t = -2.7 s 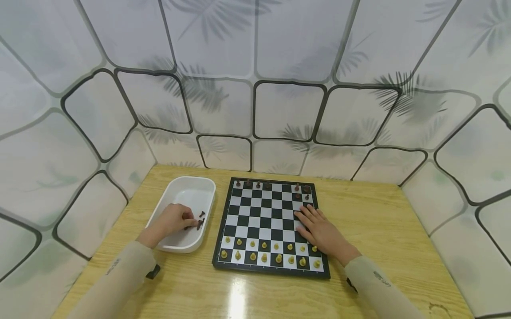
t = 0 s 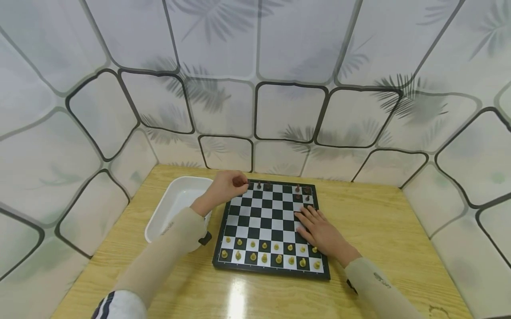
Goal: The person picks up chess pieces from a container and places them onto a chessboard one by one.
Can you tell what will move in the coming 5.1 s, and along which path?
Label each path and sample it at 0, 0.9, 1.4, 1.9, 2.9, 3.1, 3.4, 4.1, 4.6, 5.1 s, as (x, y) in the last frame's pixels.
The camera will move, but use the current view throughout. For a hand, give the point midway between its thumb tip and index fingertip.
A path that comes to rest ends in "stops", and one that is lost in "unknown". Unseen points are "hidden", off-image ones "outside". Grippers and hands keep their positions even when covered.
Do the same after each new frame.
left hand: (247, 186) (275, 189) (285, 192) (289, 194) (289, 195) (289, 195) (289, 194) (270, 177) (233, 178) (206, 191)

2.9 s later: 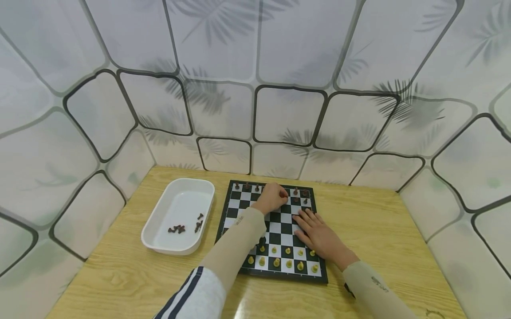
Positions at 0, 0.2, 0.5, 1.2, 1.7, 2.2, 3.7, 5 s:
left hand: (287, 198) (287, 197) (288, 197) (268, 180) (231, 180) (204, 194) (199, 225) (198, 227)

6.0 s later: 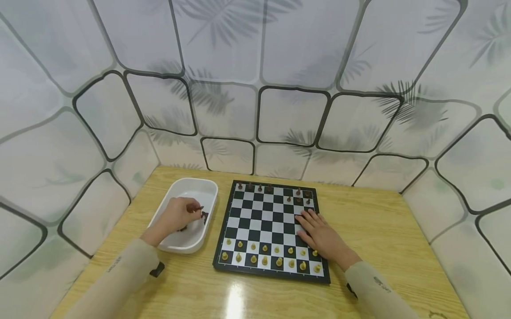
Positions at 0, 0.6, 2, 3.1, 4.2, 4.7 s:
dark brown chess bishop: (200, 208) (209, 197) (261, 182) (285, 185) (288, 189) (288, 190)
left hand: (201, 210) (211, 199) (263, 182) (286, 187) (290, 190) (289, 191)

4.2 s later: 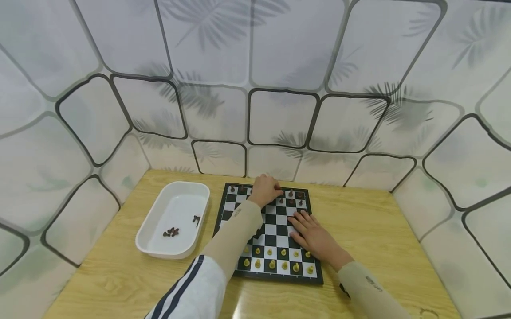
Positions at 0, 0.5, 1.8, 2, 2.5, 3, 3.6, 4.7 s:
left hand: (282, 192) (282, 192) (278, 186) (271, 178) (238, 174) (207, 186) (198, 207) (200, 220)

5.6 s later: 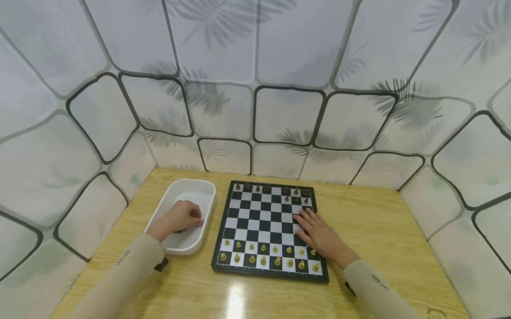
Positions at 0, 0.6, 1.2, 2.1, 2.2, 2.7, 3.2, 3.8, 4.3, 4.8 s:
tall dark brown chess piece: (200, 219) (199, 216) (198, 205) (208, 190) (212, 189) (228, 184) (245, 178) (260, 176) (269, 177) (274, 180)
left hand: (202, 221) (199, 219) (200, 207) (212, 191) (215, 190) (232, 183) (248, 179) (263, 177) (271, 177) (278, 181)

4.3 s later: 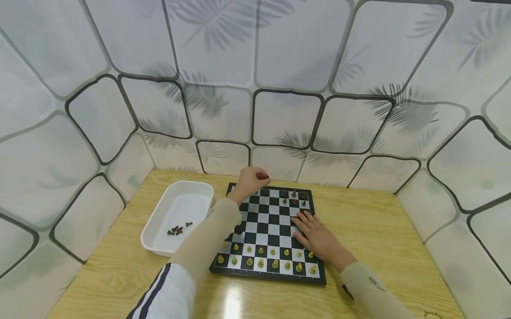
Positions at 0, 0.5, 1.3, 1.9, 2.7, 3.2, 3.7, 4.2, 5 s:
tall dark brown chess piece: (267, 179) (273, 183) (276, 188) stops
left hand: (270, 179) (276, 183) (277, 188) (278, 189) (278, 186) (264, 173) (231, 174) (202, 190) (191, 213)

